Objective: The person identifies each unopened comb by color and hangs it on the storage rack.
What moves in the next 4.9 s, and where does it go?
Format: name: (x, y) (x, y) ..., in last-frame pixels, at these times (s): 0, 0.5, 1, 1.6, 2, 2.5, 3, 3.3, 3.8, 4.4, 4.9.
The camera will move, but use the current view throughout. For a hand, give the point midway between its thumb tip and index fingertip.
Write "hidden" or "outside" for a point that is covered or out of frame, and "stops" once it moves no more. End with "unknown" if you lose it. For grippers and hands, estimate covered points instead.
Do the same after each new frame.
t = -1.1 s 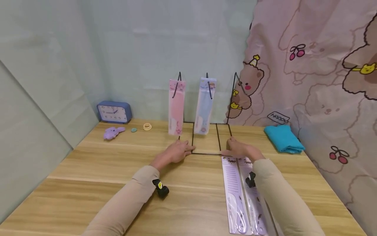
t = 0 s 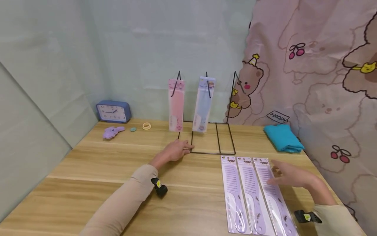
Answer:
purple packaged comb: (272, 193) (272, 193) (274, 182) (273, 153) (269, 135) (250, 133) (241, 133) (237, 120) (234, 112) (235, 109) (232, 107)
right hand: (263, 172) (263, 179) (270, 169) (272, 151) (270, 135) (248, 133) (239, 129) (236, 118) (232, 112) (230, 123) (232, 132)

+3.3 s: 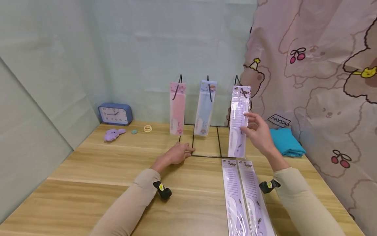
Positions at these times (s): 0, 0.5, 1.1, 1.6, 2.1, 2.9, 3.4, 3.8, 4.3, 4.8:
purple packaged comb: (239, 122) (235, 114) (236, 111) (233, 109) stops
purple packaged comb: (253, 197) (253, 197) (253, 197) (253, 197) (253, 197) (253, 197) (261, 186) (265, 157) (263, 143) (244, 137)
right hand: (237, 121) (233, 115) (232, 126) (233, 136) (240, 159) (245, 176) (252, 167) (262, 145) (262, 132) (244, 126)

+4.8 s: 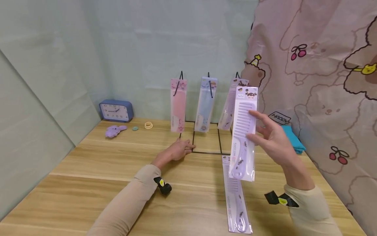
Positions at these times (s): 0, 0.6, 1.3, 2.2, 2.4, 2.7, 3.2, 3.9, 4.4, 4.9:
purple packaged comb: (244, 134) (242, 137) (236, 115) (233, 106) stops
purple packaged comb: (234, 192) (234, 192) (234, 192) (234, 192) (234, 192) (234, 192) (234, 192) (239, 193) (241, 188) (233, 173)
right hand: (244, 123) (241, 124) (234, 111) (233, 124) (235, 128) (233, 138) (229, 157) (229, 176) (231, 168) (224, 160)

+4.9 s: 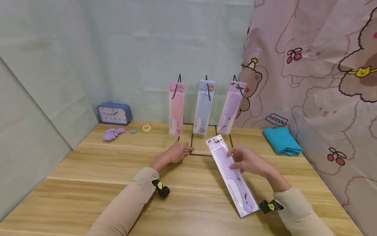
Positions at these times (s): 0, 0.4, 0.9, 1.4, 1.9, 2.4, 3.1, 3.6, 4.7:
purple packaged comb: (232, 174) (233, 151) (238, 139) (241, 136) (234, 127) (231, 115) (232, 111) stops
right hand: (223, 162) (228, 143) (237, 134) (240, 131) (230, 124) (227, 112) (228, 115) (230, 121) (252, 143)

